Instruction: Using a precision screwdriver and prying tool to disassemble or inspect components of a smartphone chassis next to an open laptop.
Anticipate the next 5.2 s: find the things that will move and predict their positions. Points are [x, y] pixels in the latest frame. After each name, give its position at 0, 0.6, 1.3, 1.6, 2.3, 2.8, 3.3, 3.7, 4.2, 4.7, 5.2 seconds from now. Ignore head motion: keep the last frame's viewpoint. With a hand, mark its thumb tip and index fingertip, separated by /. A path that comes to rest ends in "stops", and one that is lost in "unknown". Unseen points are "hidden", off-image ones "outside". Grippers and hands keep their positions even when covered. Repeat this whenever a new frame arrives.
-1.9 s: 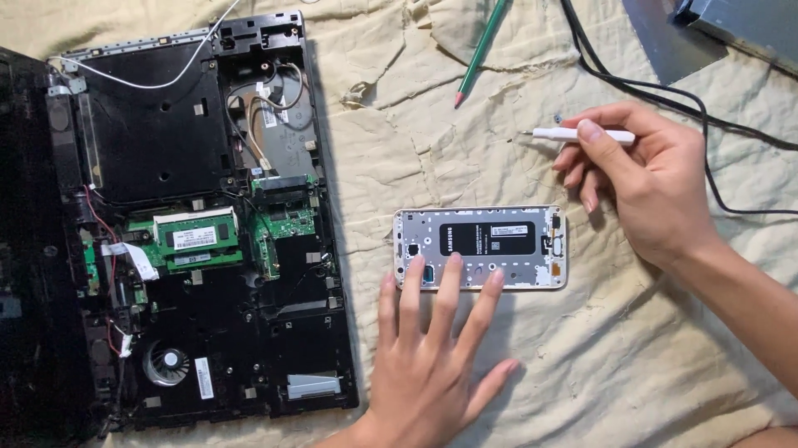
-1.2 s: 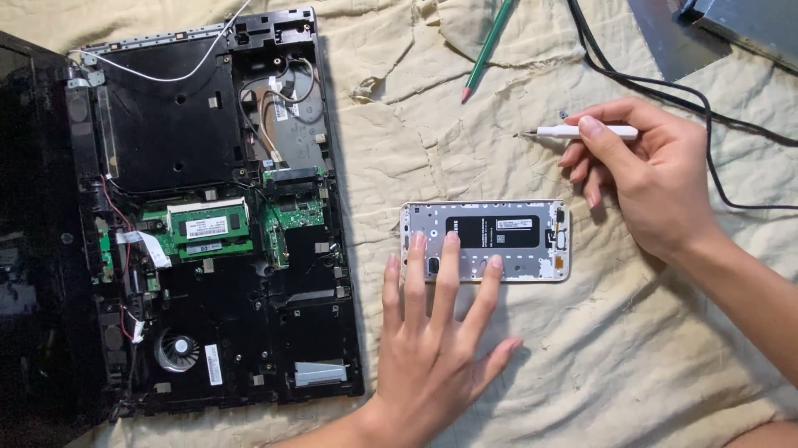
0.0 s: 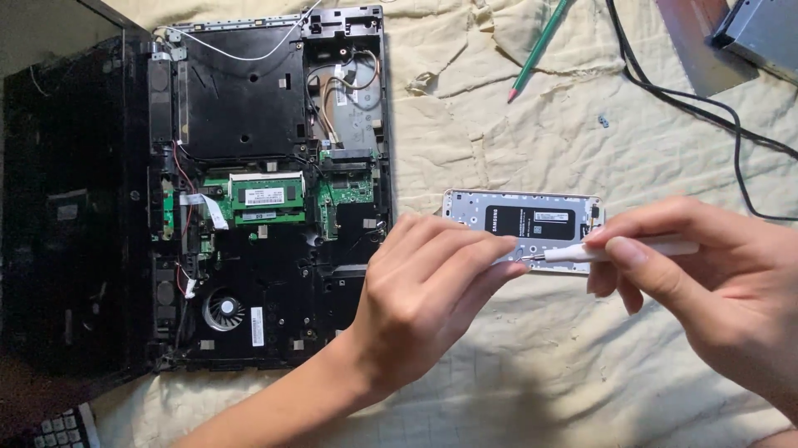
white precision screwdriver: [611, 251] [611, 258] [622, 278] [618, 281] [613, 297] [567, 269] [532, 247] [509, 233] [507, 228] [506, 227] [499, 223]
left hand: [520, 261]/[504, 248] [526, 273]/[513, 263] [528, 288]/[522, 278] [530, 292]/[522, 285] [538, 320]/[539, 296] [494, 269]/[463, 181] [489, 284]/[446, 200] stops
right hand: [617, 246]/[592, 247] [617, 253]/[593, 253] [649, 275]/[607, 268] [644, 273]/[596, 266] [618, 300]/[581, 289] [509, 242]/[530, 240] [496, 233]/[500, 232] [499, 240]/[501, 239] [497, 237]/[495, 236] [493, 238]/[496, 236] [492, 228]/[495, 230]

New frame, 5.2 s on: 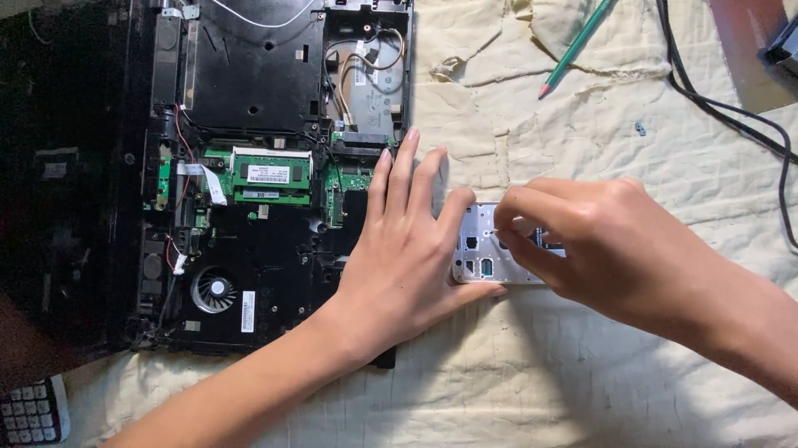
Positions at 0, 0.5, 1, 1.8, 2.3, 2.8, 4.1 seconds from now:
white precision screwdriver: [521, 230] [514, 229] [498, 226] [494, 226] [493, 225] hidden hidden
right hand: [513, 235]/[517, 238] [501, 233]/[522, 241] [497, 235]/[530, 240] [498, 234]/[528, 242] [501, 231]/[527, 237] [499, 249]/[501, 242] [504, 243]/[489, 226]

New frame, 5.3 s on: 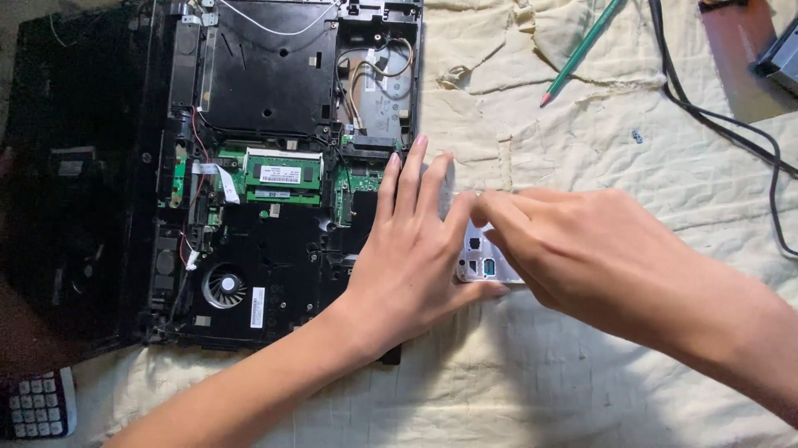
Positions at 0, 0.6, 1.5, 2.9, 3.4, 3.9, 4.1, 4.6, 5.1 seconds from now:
right hand: [512, 242]/[506, 234] [546, 245]/[497, 235] [485, 254]/[500, 234] [484, 244]/[518, 236] [479, 238]/[509, 237] [494, 231]/[515, 235] [518, 246]/[516, 248] [520, 254]/[506, 241] [497, 242]/[516, 236]

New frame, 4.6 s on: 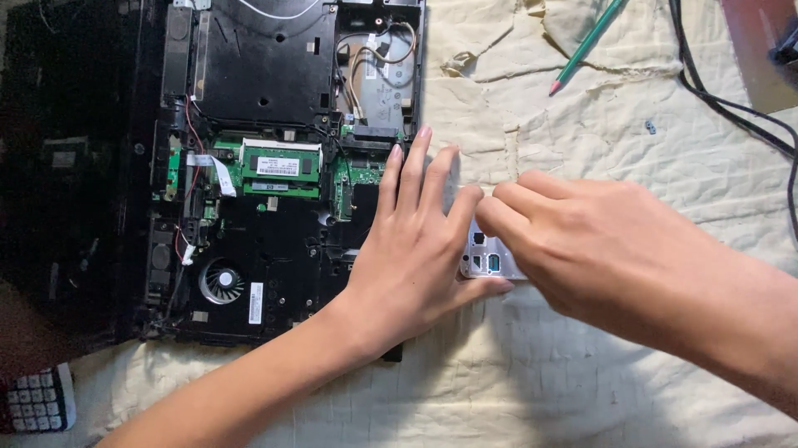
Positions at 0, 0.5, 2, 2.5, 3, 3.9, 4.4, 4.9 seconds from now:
right hand: [527, 250]/[513, 236] [503, 237]/[524, 231] [553, 244]/[531, 246] [517, 250]/[518, 237] [502, 216]/[520, 242] [532, 231]/[530, 244] [493, 213]/[523, 248] [515, 235]/[483, 225]

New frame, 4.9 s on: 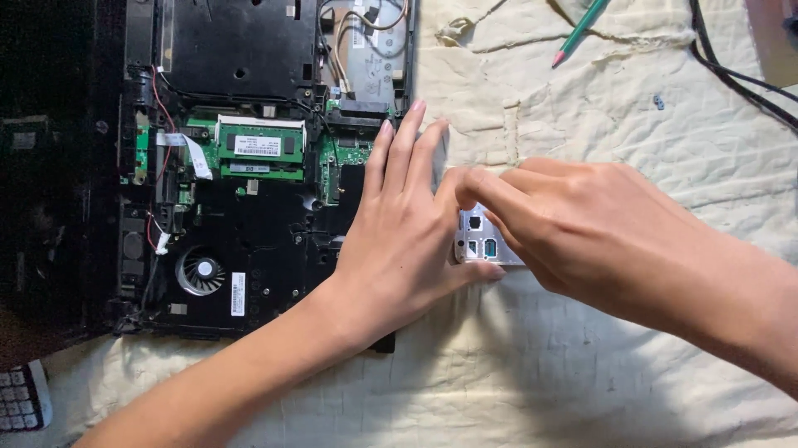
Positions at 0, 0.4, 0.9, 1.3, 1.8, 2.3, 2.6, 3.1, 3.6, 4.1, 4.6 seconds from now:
left hand: [503, 276]/[463, 182] [502, 278]/[453, 176] [500, 277]/[464, 174] [501, 271]/[467, 175] [499, 275]/[457, 178] [497, 271]/[460, 180] [498, 272]/[461, 177] [496, 272]/[460, 178] [497, 272]/[462, 175] [493, 258]/[456, 185] [497, 271]/[456, 178]
right hand: [514, 217]/[481, 207] [489, 213]/[501, 199] [552, 228]/[506, 218] [478, 198]/[521, 210] [527, 240]/[504, 218] [544, 232]/[520, 223] [495, 205]/[526, 213] [545, 222]/[525, 224] [533, 220]/[519, 225] [530, 224]/[529, 231] [527, 232]/[509, 230]

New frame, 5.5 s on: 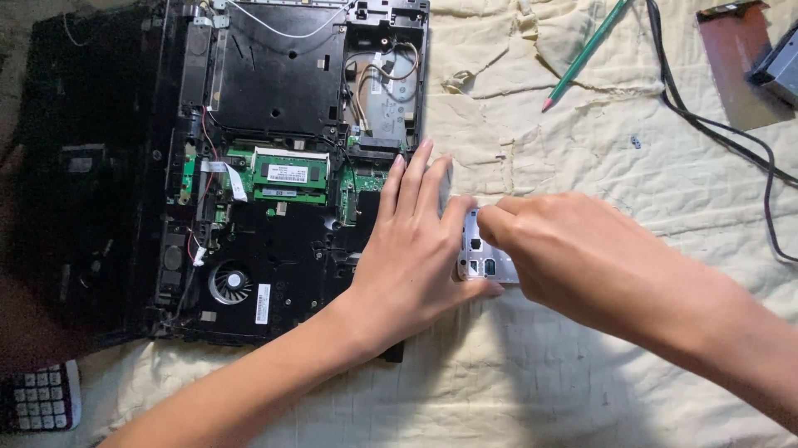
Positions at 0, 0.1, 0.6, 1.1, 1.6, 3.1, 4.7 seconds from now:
right hand: [543, 243]/[526, 253] [536, 249]/[520, 251] [518, 244]/[520, 249] [501, 264]/[524, 252] [492, 229]/[483, 204] [504, 245]/[520, 245] [747, 200]/[753, 179]

